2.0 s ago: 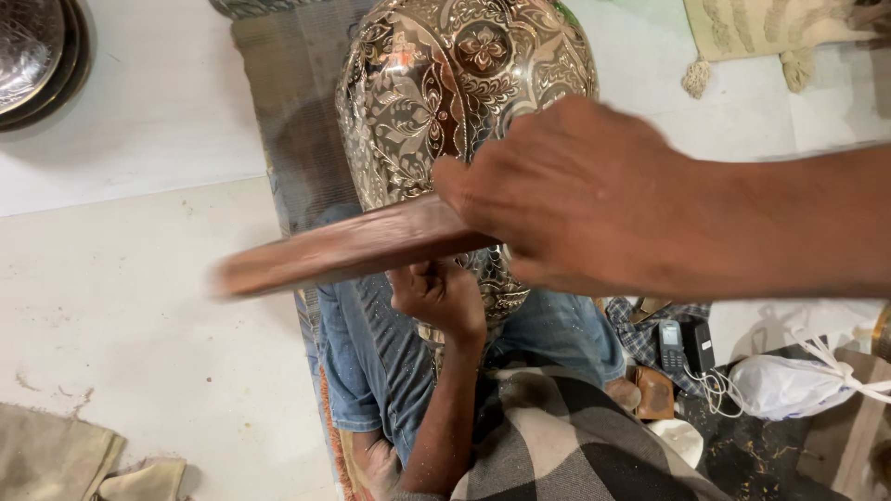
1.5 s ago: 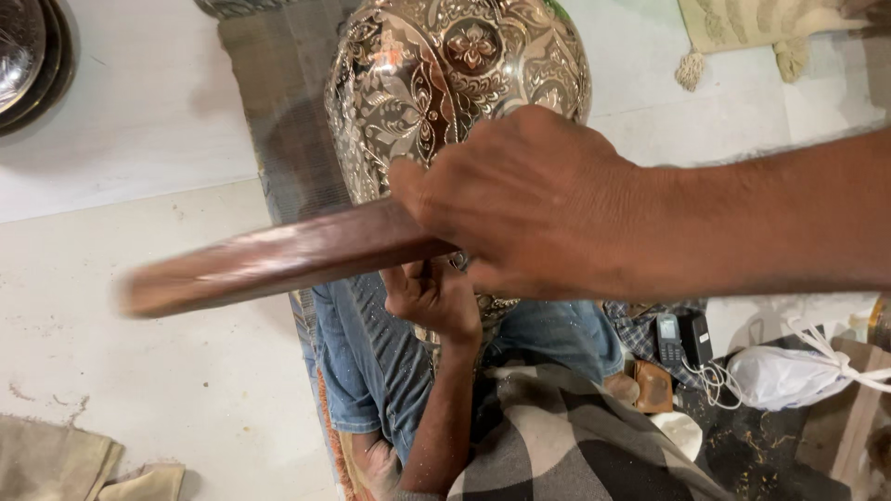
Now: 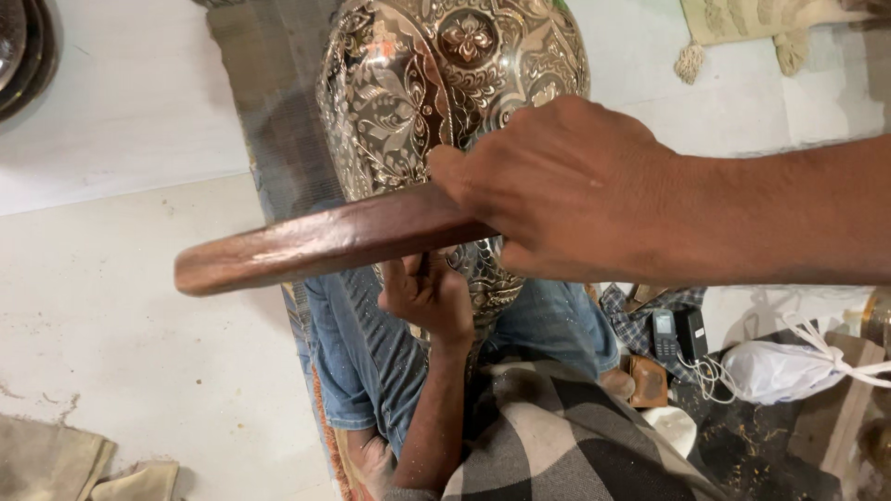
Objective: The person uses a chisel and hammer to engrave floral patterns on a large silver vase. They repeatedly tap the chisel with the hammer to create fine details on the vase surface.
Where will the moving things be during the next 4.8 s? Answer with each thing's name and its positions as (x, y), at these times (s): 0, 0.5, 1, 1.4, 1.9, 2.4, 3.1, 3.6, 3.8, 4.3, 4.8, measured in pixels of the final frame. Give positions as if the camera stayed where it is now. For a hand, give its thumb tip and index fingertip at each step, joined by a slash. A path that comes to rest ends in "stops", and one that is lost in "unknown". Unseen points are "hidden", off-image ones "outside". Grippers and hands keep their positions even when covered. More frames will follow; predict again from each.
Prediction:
wooden mallet stick: (359, 234) (385, 212) (381, 198) (418, 194) (411, 171) (394, 170) (403, 231) (439, 219) (435, 212) (450, 213) (455, 201)
small dark metal chisel: (414, 264) (416, 253) (424, 246) (429, 245) (412, 254) (449, 252) (449, 266) (453, 251) (453, 245) (455, 245) (450, 240)
left hand: (429, 238)/(413, 226) (427, 238)/(401, 215) (433, 239)/(414, 208) (432, 245)/(428, 214) (425, 261)/(402, 232) (449, 266)/(435, 243) (446, 271)/(426, 237) (442, 254)/(430, 226) stops
right hand: (527, 215)/(516, 182) (523, 198)/(511, 165) (544, 187)/(528, 152) (567, 192)/(542, 159) (523, 252)/(501, 199) (570, 259)/(548, 202) (586, 258)/(565, 203) (591, 236)/(564, 182) (602, 233)/(582, 187) (610, 227)/(587, 184) (606, 239)/(590, 195)

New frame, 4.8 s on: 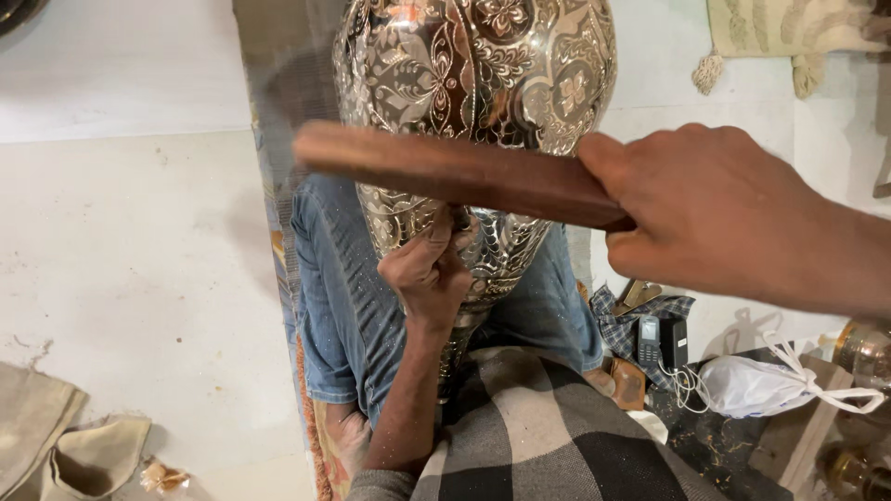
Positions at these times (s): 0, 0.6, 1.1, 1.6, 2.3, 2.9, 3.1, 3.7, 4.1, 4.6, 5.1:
wooden mallet stick: (471, 175) (461, 194) (457, 147) (485, 173) (462, 218) (439, 199) (443, 203) (457, 199) (507, 167) (562, 164) (593, 167)
small dark metal chisel: (459, 218) (461, 237) (461, 212) (459, 239) (451, 253) (449, 251) (446, 250) (450, 242) (452, 239) (456, 244) (459, 253)
left hand: (442, 236)/(444, 199) (440, 244)/(448, 201) (437, 242)/(450, 200) (436, 258)/(442, 226) (435, 269)/(428, 237) (438, 276)/(430, 242) (433, 274)/(427, 243) (431, 262)/(437, 232) (429, 262)/(439, 234) (429, 272)/(448, 240) (431, 277)/(450, 256)
right hand: (629, 231)/(618, 182) (618, 240)/(609, 194) (622, 240)/(615, 196) (591, 255)/(584, 219) (599, 272)/(606, 236) (598, 280)/(600, 246) (590, 281)/(593, 243) (562, 270)/(574, 233) (578, 263)/(586, 235) (573, 276)/(582, 241) (574, 279)/(585, 258)

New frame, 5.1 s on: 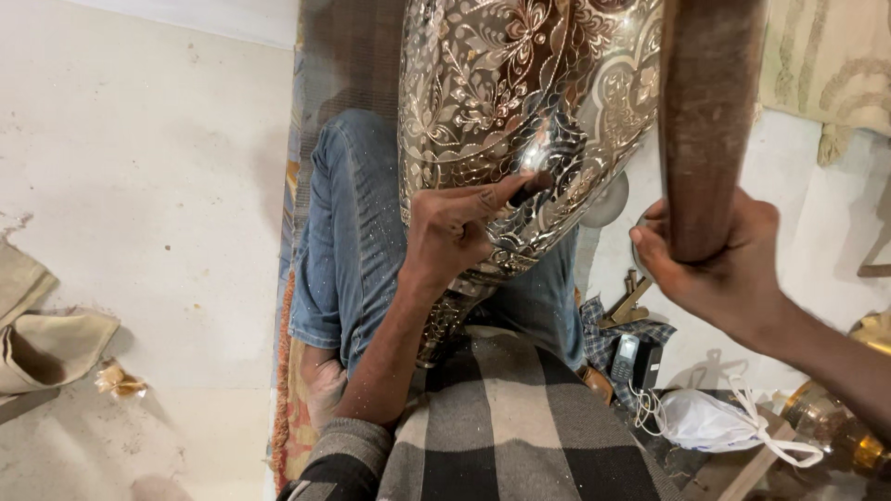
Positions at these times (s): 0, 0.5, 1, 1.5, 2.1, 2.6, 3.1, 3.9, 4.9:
wooden mallet stick: (706, 118) (643, 142) (686, 185) (646, 213) (586, 194) (645, 183) (603, 202) (679, 251) (599, 219)
small dark metal chisel: (525, 191) (531, 199) (425, 148) (525, 196) (522, 217) (529, 221) (538, 224) (528, 225) (536, 240)
left hand: (483, 214)/(520, 188) (483, 215)/(527, 185) (449, 192)/(452, 159) (492, 201)/(526, 187) (488, 218)/(528, 206) (490, 218)/(539, 212) (495, 220)/(547, 211) (495, 224)/(532, 214) (501, 228)/(539, 226)
right hand: (647, 235)/(665, 215) (643, 270)/(663, 236) (589, 284)/(603, 267) (574, 290)/(587, 284) (626, 265)/(634, 252) (601, 266)/(617, 259) (624, 274)/(638, 266) (600, 285)/(619, 271) (613, 281)/(619, 274)

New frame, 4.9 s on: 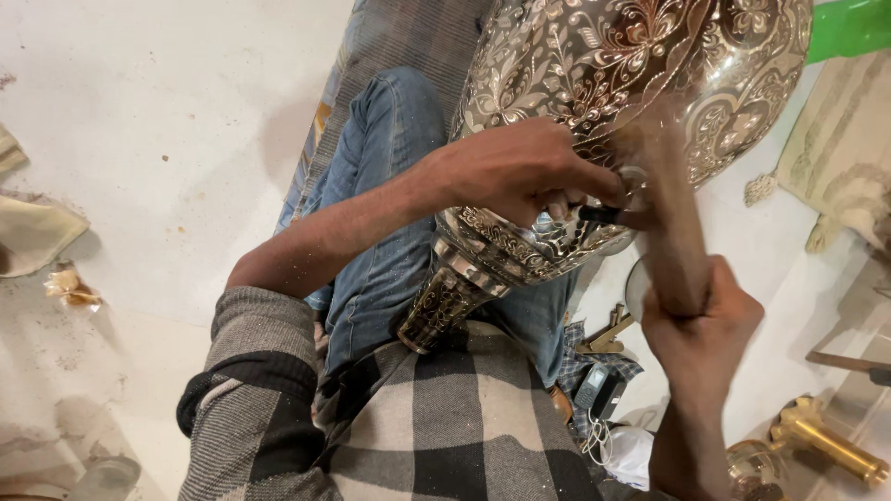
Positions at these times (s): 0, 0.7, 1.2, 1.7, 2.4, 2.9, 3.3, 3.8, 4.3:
wooden mallet stick: (668, 216) (740, 279) (671, 291) (724, 343) (671, 334) (702, 292) (809, 312) (692, 254) (782, 291)
small dark metal chisel: (604, 216) (605, 252) (596, 273) (592, 298) (593, 232) (587, 273) stops
left hand: (565, 194)/(616, 199) (547, 210)/(616, 230) (552, 229)/(587, 256) (555, 250)/(595, 283) (568, 234)/(612, 241) (544, 257)/(595, 257) (544, 262)/(590, 262) (537, 248)/(584, 258) (542, 258)/(588, 264)
right hand: (662, 287)/(675, 280) (638, 312)/(651, 337) (624, 338)/(635, 335) (612, 348)/(620, 359) (571, 372)/(588, 372) (590, 362)/(613, 343) (677, 360)/(705, 375) (665, 340)/(710, 329) (664, 350)/(687, 343)

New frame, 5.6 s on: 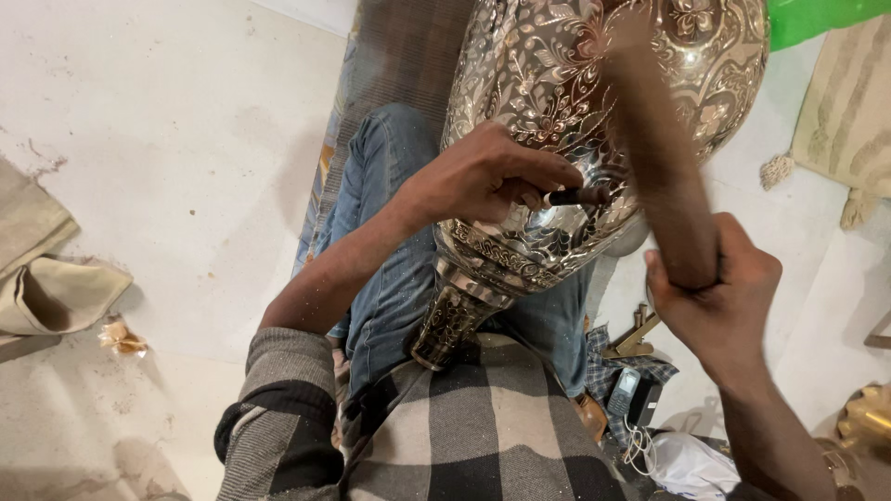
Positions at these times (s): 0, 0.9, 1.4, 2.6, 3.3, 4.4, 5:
wooden mallet stick: (661, 153) (685, 187) (641, 140) (743, 101) (698, 133) (756, 205) (703, 169)
small dark metal chisel: (571, 196) (544, 158) (538, 159) (550, 163) (561, 169) (555, 179) (554, 180)
left hand: (525, 179)/(575, 179) (528, 164)/(552, 145) (512, 171)/(543, 143) (518, 173)/(552, 146) (509, 174)/(552, 153) (513, 168)/(556, 164) (517, 160)/(553, 166)
right hand: (647, 260)/(673, 248) (598, 301)/(624, 266) (662, 262)/(675, 215) (648, 219)/(682, 190) (634, 239)/(667, 215) (635, 245)/(660, 237) (619, 251)/(641, 249)

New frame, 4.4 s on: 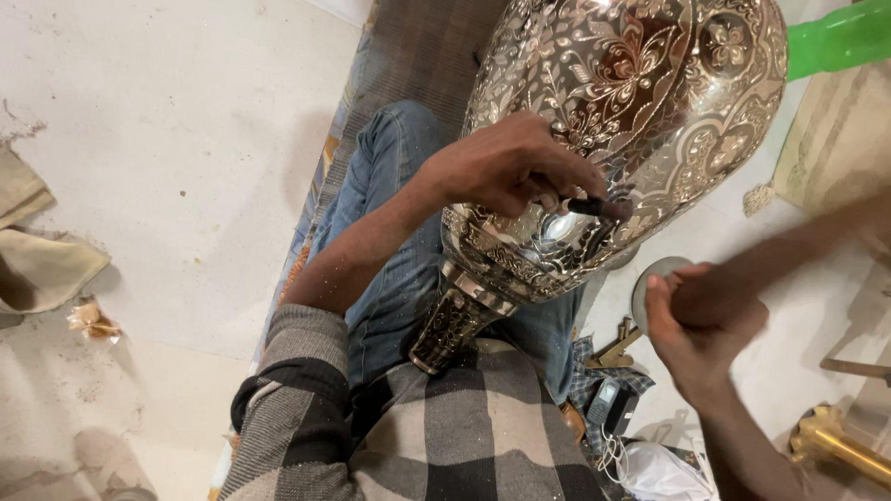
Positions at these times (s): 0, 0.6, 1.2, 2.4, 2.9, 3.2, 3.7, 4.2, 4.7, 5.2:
wooden mallet stick: (787, 250) (738, 211) (645, 202) (809, 240) (709, 148) (704, 140) (631, 103) (581, 95) (617, 79) (693, 64)
small dark metal chisel: (594, 207) (591, 208) (583, 204) (598, 181) (566, 137) (567, 142) (564, 135) (557, 145) (564, 138) (565, 141)
left hand: (550, 191)/(598, 193) (554, 183)/(593, 194) (541, 187)/(599, 194) (555, 185)/(601, 164) (547, 152)/(585, 115) (528, 147)/(574, 124) (521, 149)/(567, 118) (527, 152)/(569, 118) (531, 151)/(560, 138) (527, 149)/(572, 123)
right hand: (664, 276)/(688, 271) (648, 281)/(670, 281) (633, 292)/(656, 279) (662, 261)/(686, 259) (638, 263)/(661, 240) (638, 273)/(660, 232) (716, 236)/(727, 177) (682, 233)/(704, 173) (689, 222)/(711, 179) (671, 166)/(716, 124)

